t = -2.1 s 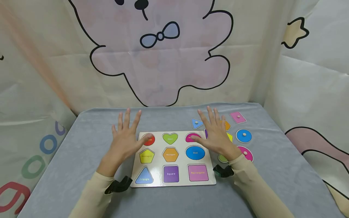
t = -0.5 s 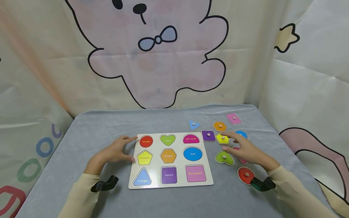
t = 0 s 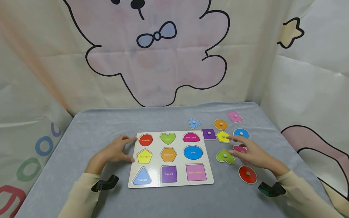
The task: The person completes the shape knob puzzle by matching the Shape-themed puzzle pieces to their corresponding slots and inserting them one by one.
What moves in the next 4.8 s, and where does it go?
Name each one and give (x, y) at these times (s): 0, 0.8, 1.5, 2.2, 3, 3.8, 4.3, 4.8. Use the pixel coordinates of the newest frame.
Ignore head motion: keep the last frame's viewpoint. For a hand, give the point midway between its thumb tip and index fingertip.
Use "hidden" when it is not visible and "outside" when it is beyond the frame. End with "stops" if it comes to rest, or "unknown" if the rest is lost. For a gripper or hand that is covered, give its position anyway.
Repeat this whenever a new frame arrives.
red circle puzzle piece: (248, 174) (248, 174) (247, 175) (247, 175) (227, 154) (203, 140) (192, 137) (184, 135)
right hand: (232, 146) (249, 165) (253, 176) (251, 174) (231, 155) (207, 140) (196, 137) (187, 135)

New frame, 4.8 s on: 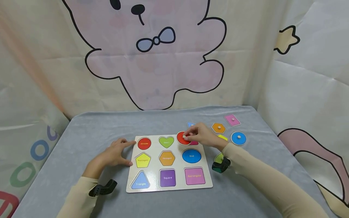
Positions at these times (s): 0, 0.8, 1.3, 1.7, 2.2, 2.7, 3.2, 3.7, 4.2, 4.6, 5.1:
red circle puzzle piece: (184, 138) (170, 136) (162, 138) (157, 138) (151, 141) (146, 142) (144, 142) stops
right hand: (186, 138) (172, 135) (164, 138) (159, 138) (153, 140) (147, 141) (145, 142) (144, 142) (144, 143) (145, 140) (155, 135)

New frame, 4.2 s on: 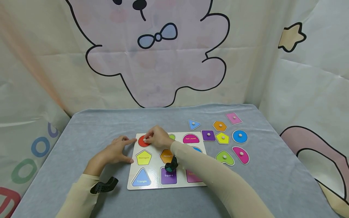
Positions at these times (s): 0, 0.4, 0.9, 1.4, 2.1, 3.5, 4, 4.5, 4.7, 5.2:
right hand: (145, 141) (146, 138) (157, 133) (165, 131) (184, 128) (226, 157) (228, 160) (227, 159) (227, 159) (225, 154)

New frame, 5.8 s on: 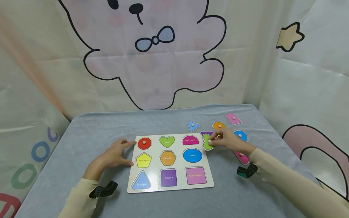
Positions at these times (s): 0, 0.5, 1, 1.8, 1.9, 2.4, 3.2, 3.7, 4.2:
green heart puzzle piece: (208, 142) (197, 140) (186, 137) (170, 140) (168, 141) stops
right hand: (212, 143) (201, 140) (190, 138) (174, 140) (172, 140) (170, 142) (169, 143) (172, 138) (177, 137)

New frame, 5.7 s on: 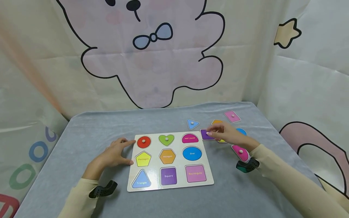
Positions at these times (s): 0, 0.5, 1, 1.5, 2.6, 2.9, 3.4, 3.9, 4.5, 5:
magenta semicircle puzzle piece: (240, 153) (240, 153) (240, 153) (240, 153) (240, 153) (240, 153) (238, 145) (227, 137) (213, 134) (202, 133)
right hand: (211, 134) (224, 140) (234, 144) (239, 147) (243, 154) (243, 154) (242, 145) (232, 139) (218, 135) (206, 134)

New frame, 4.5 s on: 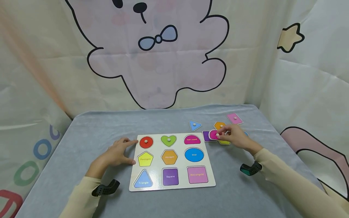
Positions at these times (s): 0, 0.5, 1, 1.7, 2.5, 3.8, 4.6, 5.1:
magenta semicircle puzzle piece: (216, 135) (205, 134) (198, 135) (193, 137) stops
right hand: (220, 137) (209, 136) (203, 136) (196, 138) (194, 140) (193, 141) (196, 136) (201, 136)

